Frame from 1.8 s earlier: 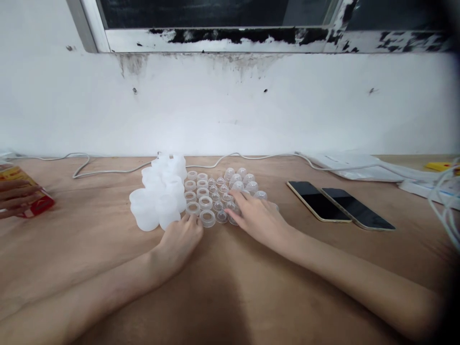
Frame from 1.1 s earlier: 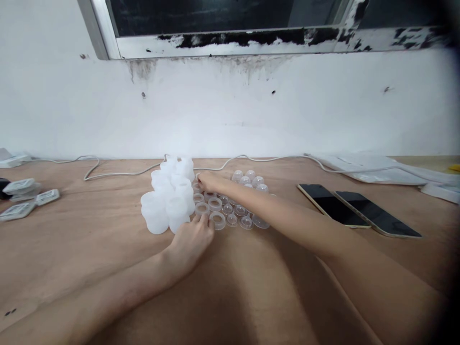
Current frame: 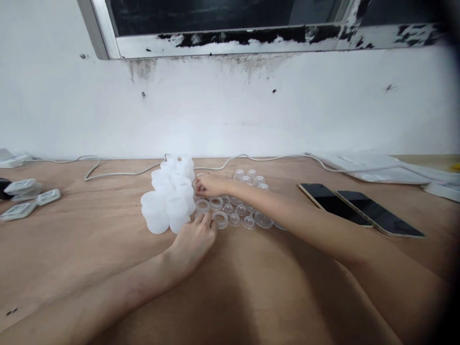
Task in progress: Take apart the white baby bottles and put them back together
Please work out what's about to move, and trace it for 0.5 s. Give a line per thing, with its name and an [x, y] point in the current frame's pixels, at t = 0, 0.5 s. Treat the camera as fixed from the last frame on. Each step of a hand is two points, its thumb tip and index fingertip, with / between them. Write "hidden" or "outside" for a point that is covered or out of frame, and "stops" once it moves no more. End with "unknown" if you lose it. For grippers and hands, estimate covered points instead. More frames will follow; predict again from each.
left hand: [204, 232]/[210, 230] [218, 225]/[219, 222]
right hand: [197, 194]/[199, 194] [202, 202]/[204, 200]

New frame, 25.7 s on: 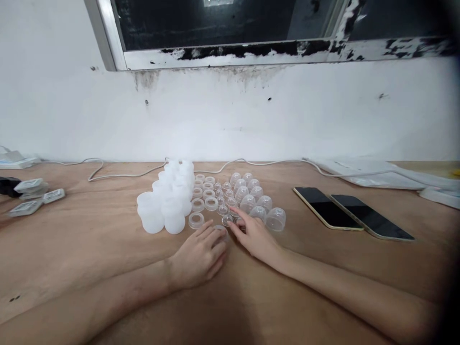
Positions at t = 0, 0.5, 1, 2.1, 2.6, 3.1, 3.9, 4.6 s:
translucent bottle collar ring: [220, 233] [225, 241] [215, 240] [214, 227] [221, 232] [212, 232] [217, 237] [215, 233]
clear silicone nipple: [227, 220] [232, 227] [229, 239] [229, 230] [230, 234] [226, 237] [239, 221] [227, 234]
left hand: [224, 255]/[228, 248] [224, 258]/[230, 255] [216, 252]/[222, 247] [214, 239]/[220, 220] [220, 245]/[222, 217] [224, 246]/[225, 225] [224, 254]/[220, 231] [225, 249]/[220, 229]
right hand: [231, 222]/[227, 210] [233, 222]/[234, 225] [226, 244]/[224, 234] [235, 233]/[224, 229] [232, 241]/[219, 229] [232, 248]/[215, 234] [241, 226]/[231, 210] [230, 241]/[220, 228]

